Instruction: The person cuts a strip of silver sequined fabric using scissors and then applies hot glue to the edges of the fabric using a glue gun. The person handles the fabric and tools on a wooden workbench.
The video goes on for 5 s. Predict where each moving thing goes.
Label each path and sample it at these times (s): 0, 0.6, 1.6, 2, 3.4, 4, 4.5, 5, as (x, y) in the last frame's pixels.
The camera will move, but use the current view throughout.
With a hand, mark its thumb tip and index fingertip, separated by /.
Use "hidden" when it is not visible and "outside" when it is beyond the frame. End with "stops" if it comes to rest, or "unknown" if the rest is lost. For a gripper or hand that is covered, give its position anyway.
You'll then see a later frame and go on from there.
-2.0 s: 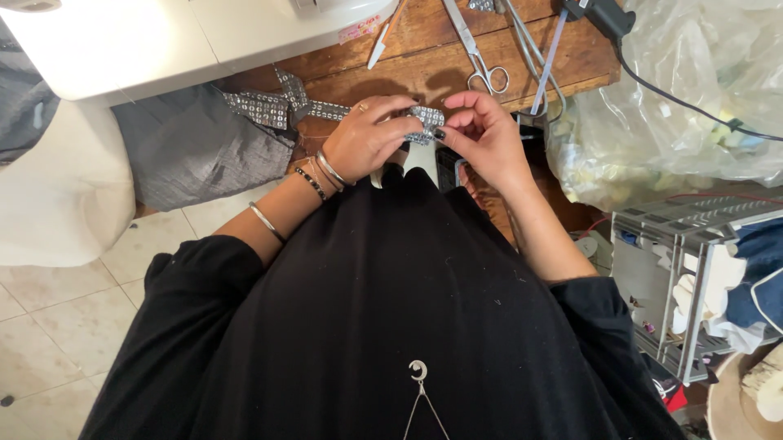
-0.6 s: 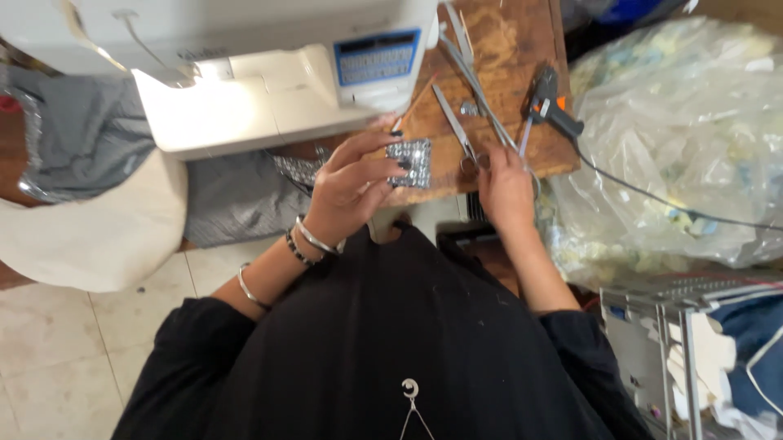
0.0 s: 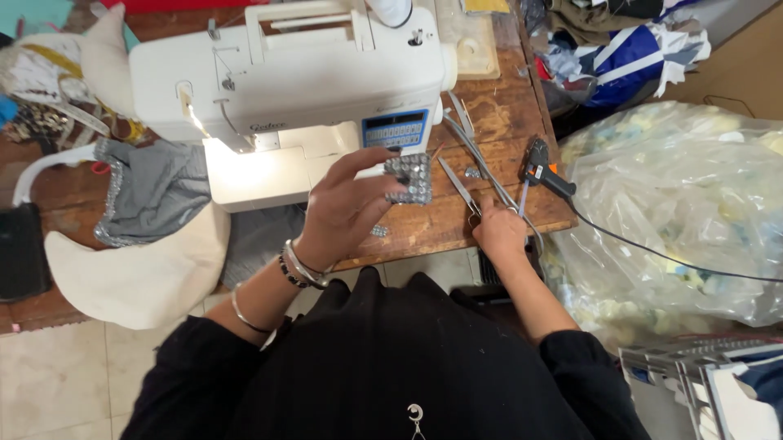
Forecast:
silver sequined fabric cube: (405, 178) (518, 119) (554, 120) (558, 123) (556, 132) (548, 131) (513, 155) (432, 226)
silver metal scissors: (467, 199) (513, 211) (574, 192) (566, 191) (632, 180) (629, 178) (578, 183) (478, 190)
small grey-backed sequined fabric square: (412, 178) (526, 124) (559, 128) (564, 130) (563, 138) (554, 136) (520, 160) (436, 226)
left hand: (393, 196)/(397, 182) (488, 115)/(515, 129) (535, 130)/(550, 131) (537, 125)/(548, 134) (541, 137)/(546, 145) (533, 137)/(540, 142) (496, 165)/(515, 164) (422, 234)/(431, 231)
right hand: (485, 225)/(489, 211) (489, 246)/(461, 238) (535, 232)/(481, 234) (510, 227)/(477, 232) (529, 228)/(487, 237) (507, 225)/(482, 240) (469, 222)/(473, 230) (473, 233)/(477, 215)

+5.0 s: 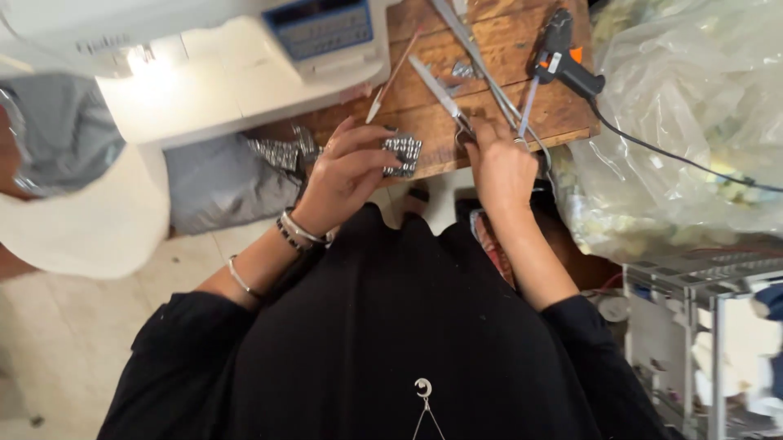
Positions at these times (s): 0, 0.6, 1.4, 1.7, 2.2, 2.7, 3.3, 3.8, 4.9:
silver sequined fabric cube: (400, 155) (406, 161) (387, 159) (401, 158) (445, 136) (482, 136) (476, 135) (474, 128) (478, 144)
silver metal scissors: (453, 110) (420, 95) stops
black and orange hot glue gun: (559, 59) (559, 59) (559, 59) (557, 49) (655, 75) (576, 170) (559, 170) (546, 190) (583, 180)
small grey-backed sequined fabric square: (405, 155) (411, 157) (422, 124) stops
left hand: (389, 165)/(399, 163) (397, 172)/(394, 148) (385, 176)/(368, 137) (401, 175)/(381, 132) (440, 154)/(436, 122) (473, 149)/(474, 125) (469, 149)/(469, 123) (469, 142)/(463, 113) (466, 156)/(463, 126)
right hand: (465, 149)/(471, 125) (417, 156)/(424, 139) (452, 153)/(447, 139) (573, 99)/(578, 46) (607, 120)/(617, 100) (557, 194)/(546, 204) (547, 191)/(541, 196) (530, 206)/(538, 202) (565, 200)/(563, 194)

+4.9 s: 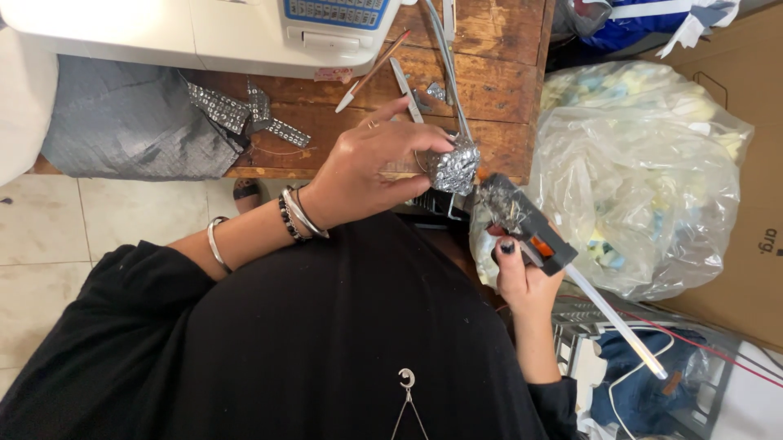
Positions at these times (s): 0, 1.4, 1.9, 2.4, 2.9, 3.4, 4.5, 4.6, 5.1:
silver sequined fabric cube: (454, 167) (452, 176) (452, 171) (448, 165) (433, 159) (312, 152) (308, 156) (319, 157) (340, 153)
black and orange hot glue gun: (524, 224) (521, 234) (493, 246) (500, 241) (507, 234) (506, 115) stops
small grey-backed sequined fabric square: (385, 130) (385, 130) (385, 130) (385, 130) (385, 130) (385, 130) (385, 133) (389, 145) (453, 162)
left hand: (438, 175)/(447, 147) (440, 180)/(450, 158) (434, 174)/(449, 158) (431, 170)/(444, 152) (412, 169)/(419, 133) (301, 173)/(296, 138) (304, 175)/(299, 144) (312, 174)/(308, 144) (329, 166)/(331, 136)
right hand: (505, 237)/(502, 232) (496, 250)/(501, 248) (484, 259)/(490, 247) (488, 257)/(492, 246) (498, 248)/(498, 242) (508, 150)/(525, 108) (397, 146)/(410, 131) (399, 154)/(414, 133) (463, 178)/(455, 165)

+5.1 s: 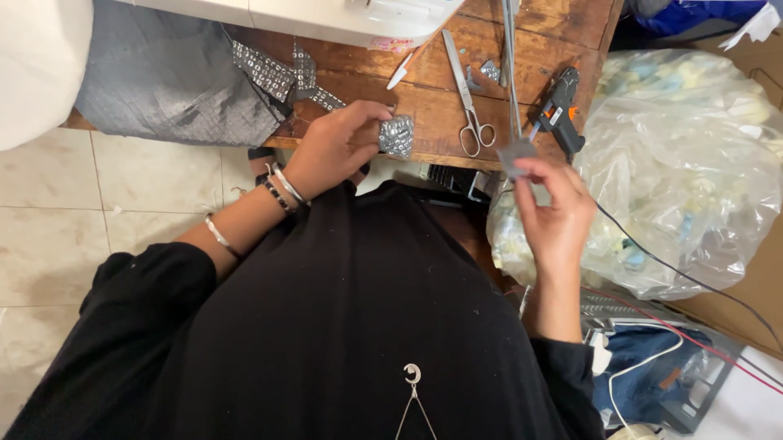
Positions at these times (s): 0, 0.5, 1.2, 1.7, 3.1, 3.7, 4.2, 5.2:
silver sequined fabric cube: (395, 134) (404, 126) (404, 124) (404, 124) (403, 122) (419, 129) (434, 142) (444, 163)
small grey-backed sequined fabric square: (517, 158) (568, 205) (451, 196) (405, 161) (406, 126) (419, 126) (439, 145) (451, 175)
left hand: (380, 147)/(387, 116) (376, 121)/(399, 121) (435, 195)/(436, 179) (387, 165)/(389, 157) (373, 130)/(406, 114) (411, 149)/(416, 109) (432, 163)/(437, 115) (440, 184)/(445, 132)
right hand: (522, 173)/(519, 161) (563, 203)/(575, 207) (454, 193)/(458, 183) (410, 164)/(415, 156) (405, 144)/(432, 131) (437, 124)/(463, 107) (447, 167)/(452, 162) (445, 248)/(475, 180)

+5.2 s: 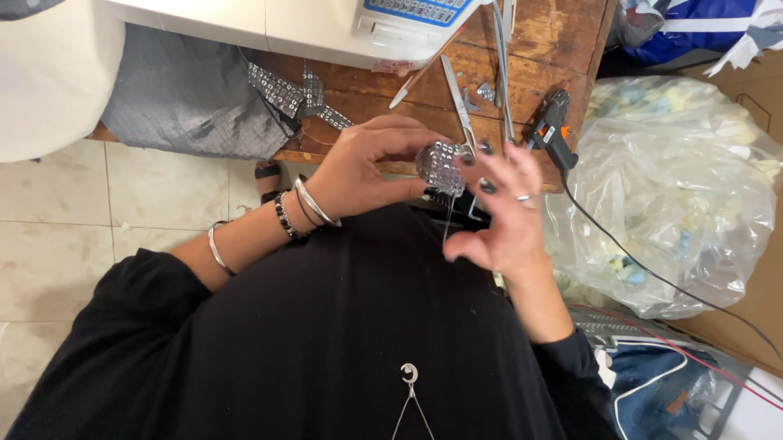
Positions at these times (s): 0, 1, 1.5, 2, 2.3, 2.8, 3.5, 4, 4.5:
silver sequined fabric cube: (440, 167) (447, 176) (421, 173) (407, 194) (408, 207) (409, 185) (408, 211) (396, 195) (410, 197)
left hand: (437, 188)/(441, 139) (441, 192)/(436, 155) (409, 183)/(415, 159) (393, 194)/(398, 175) (397, 204)/(409, 189) (403, 203)/(404, 152) (418, 229)/(426, 154) (404, 215)/(418, 145) (416, 224)/(432, 149)
right hand: (442, 249)/(470, 184) (464, 277)/(476, 237) (441, 202)/(457, 193) (444, 222)/(481, 196) (447, 206)/(492, 194) (399, 324)/(464, 170) (410, 328)/(461, 231) (437, 325)/(466, 212) (503, 327)/(496, 221)

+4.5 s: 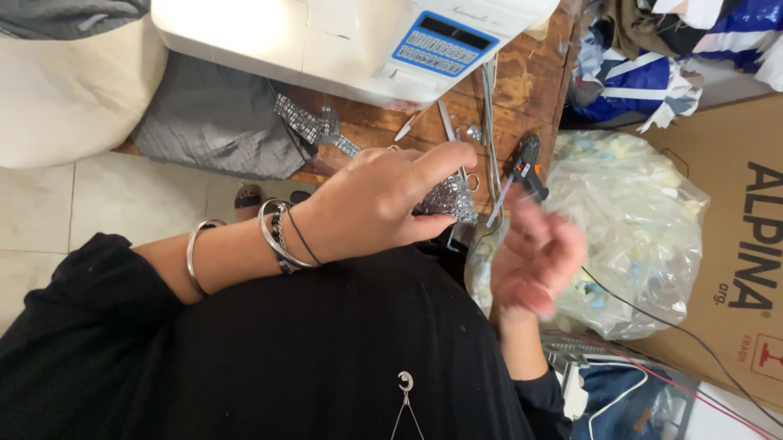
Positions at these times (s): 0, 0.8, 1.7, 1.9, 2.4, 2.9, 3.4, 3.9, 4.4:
silver sequined fabric cube: (448, 199) (456, 203) (467, 201) (481, 203) (518, 200) (528, 226) (525, 232) (529, 230) (531, 220)
black and orange hot glue gun: (525, 165) (525, 165) (525, 165) (522, 156) (598, 236) (575, 278) (577, 282) (595, 289) (581, 290)
left hand: (447, 223)/(467, 161) (453, 234)/(469, 176) (462, 233)/(479, 166) (474, 236)/(490, 168) (511, 234)/(530, 182) (512, 255)/(542, 210) (510, 260)/(544, 217) (515, 256)/(545, 216) (526, 253)/(545, 199)
right hand: (523, 305)/(512, 221) (449, 209)/(471, 184) (540, 185)/(545, 171) (518, 191)/(536, 162) (574, 245)/(561, 254) (556, 293)/(560, 259) (553, 285)/(556, 276) (566, 293)/(567, 277) (556, 293)/(563, 276)

